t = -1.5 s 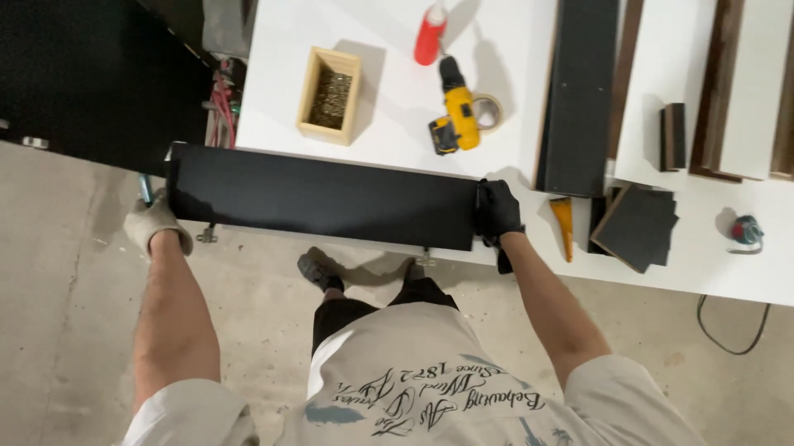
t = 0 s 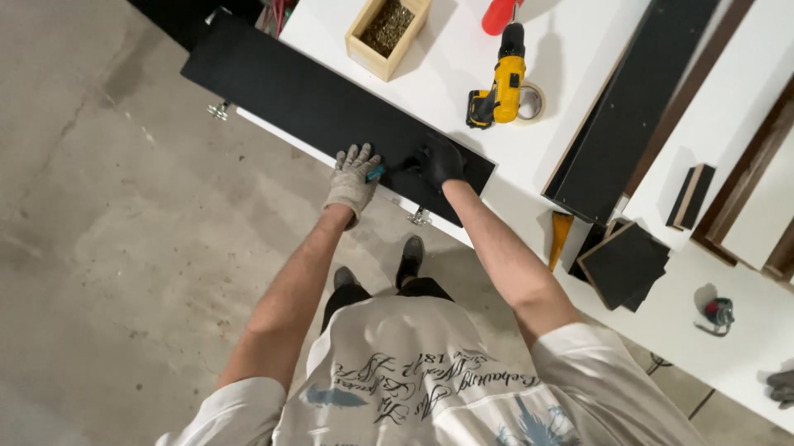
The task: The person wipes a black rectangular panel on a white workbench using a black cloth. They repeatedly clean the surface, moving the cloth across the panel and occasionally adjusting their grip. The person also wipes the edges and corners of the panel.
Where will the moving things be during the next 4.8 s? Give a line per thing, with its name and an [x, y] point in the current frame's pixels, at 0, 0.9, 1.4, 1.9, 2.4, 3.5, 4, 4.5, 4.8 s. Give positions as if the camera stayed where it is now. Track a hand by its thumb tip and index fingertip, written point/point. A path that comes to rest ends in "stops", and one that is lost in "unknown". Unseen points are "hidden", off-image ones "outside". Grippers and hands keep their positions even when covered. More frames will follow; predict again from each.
black cloth: [422, 161] [440, 163] [431, 159] [431, 154] [436, 154] [419, 149] [391, 152] [392, 190] [480, 183]
teal utility knife: [375, 173] [375, 179] [376, 175] [378, 172] [381, 171] [373, 165] [371, 160] [368, 168] [366, 156]
left hand: [379, 178]/[379, 158] [374, 180]/[380, 159] [378, 179]/[381, 159] [379, 175]/[383, 156] [377, 175]/[384, 157] [374, 176]/[377, 147] [368, 173]/[367, 142] [366, 173]/[366, 144] [364, 166]/[363, 140]
right hand: [414, 157]/[422, 145] [420, 153]/[425, 151] [426, 156]/[427, 156] [422, 157]/[425, 157] [429, 148]/[433, 147] [413, 148]/[419, 141] [388, 143]/[396, 141] [387, 176]/[390, 173] [478, 170]/[486, 173]

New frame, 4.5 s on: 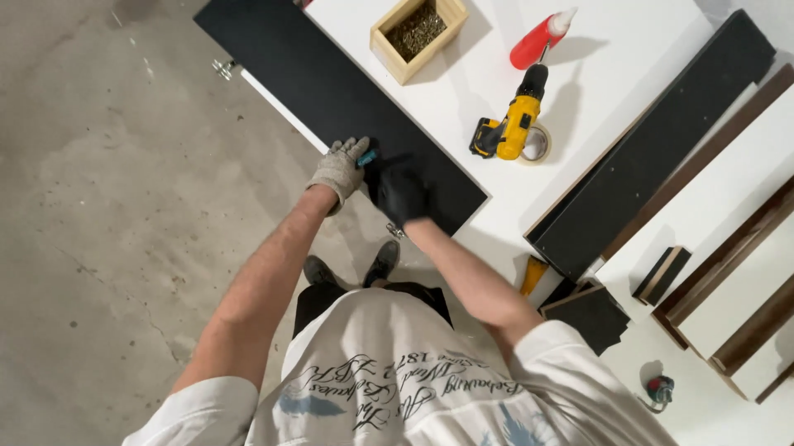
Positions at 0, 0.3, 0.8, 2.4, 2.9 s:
black cloth: [385, 188] [473, 204] [395, 258] [452, 304] [498, 442]
teal utility knife: [366, 159] [367, 146] [373, 246] [425, 274] [501, 413]
left hand: [363, 163]/[370, 135] [363, 156]/[368, 129] [372, 261]/[374, 269] [433, 275]/[421, 277] [505, 442]/[501, 419]
right hand: [382, 173]/[387, 170] [474, 191]/[481, 195] [414, 245]/[419, 236] [475, 315]/[478, 299] outside/[510, 430]

